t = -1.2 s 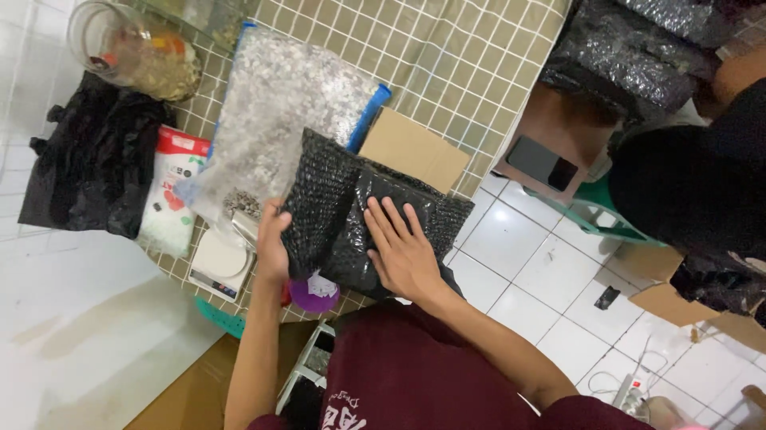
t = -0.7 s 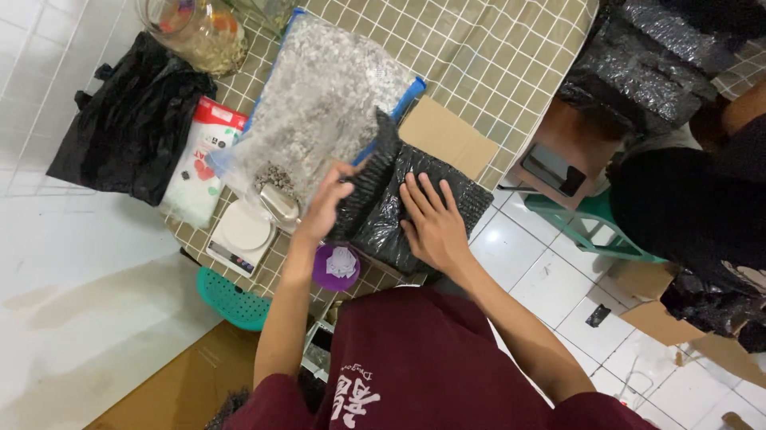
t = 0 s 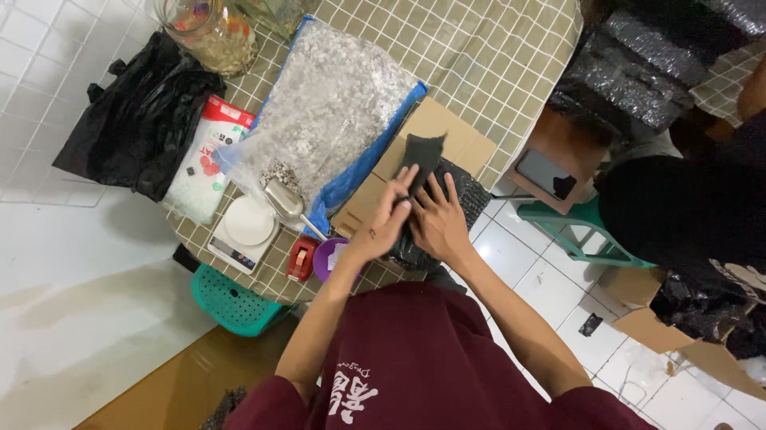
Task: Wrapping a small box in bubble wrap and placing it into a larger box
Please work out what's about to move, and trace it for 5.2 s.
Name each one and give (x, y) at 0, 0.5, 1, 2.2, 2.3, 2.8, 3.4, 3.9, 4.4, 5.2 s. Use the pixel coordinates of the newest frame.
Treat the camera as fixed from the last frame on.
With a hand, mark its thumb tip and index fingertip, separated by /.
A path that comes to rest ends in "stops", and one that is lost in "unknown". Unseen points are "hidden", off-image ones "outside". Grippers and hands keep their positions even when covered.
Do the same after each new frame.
left hand: (408, 201)/(407, 202) (425, 219)/(426, 214) (433, 250)/(417, 193) (428, 219)/(448, 194) (426, 220)/(448, 196) (431, 219)/(448, 197) (434, 220)/(449, 195) (435, 222)/(448, 199) (425, 225)/(448, 199) (426, 221)/(446, 199)
right hand: (410, 216)/(403, 193) (416, 221)/(414, 197) (416, 218)/(421, 182) (403, 148)/(419, 142) (401, 149)/(413, 139) (409, 150)/(417, 140) (424, 133)/(431, 127) (426, 155)/(450, 153) (439, 160)/(451, 165) (413, 149)/(427, 136)

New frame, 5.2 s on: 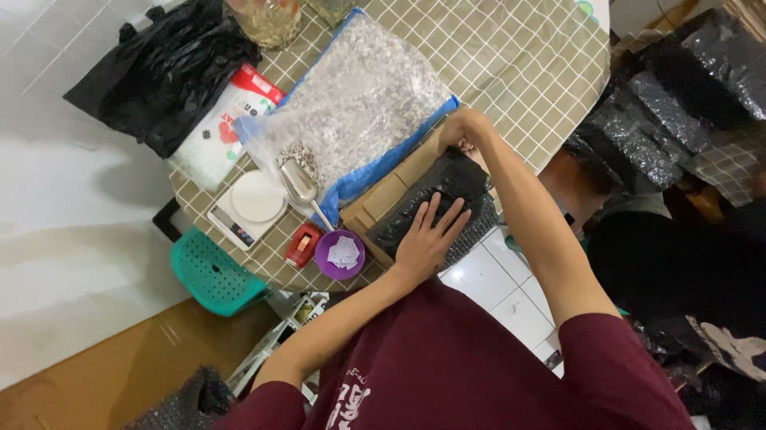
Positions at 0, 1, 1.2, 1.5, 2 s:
black bubble wrap sheet: (434, 208) (439, 216) (438, 217) (439, 219) (442, 225)
right hand: (437, 158)/(453, 148) (475, 173)/(478, 160) (476, 177)/(480, 156) (488, 211)/(472, 199) (483, 221)/(466, 210)

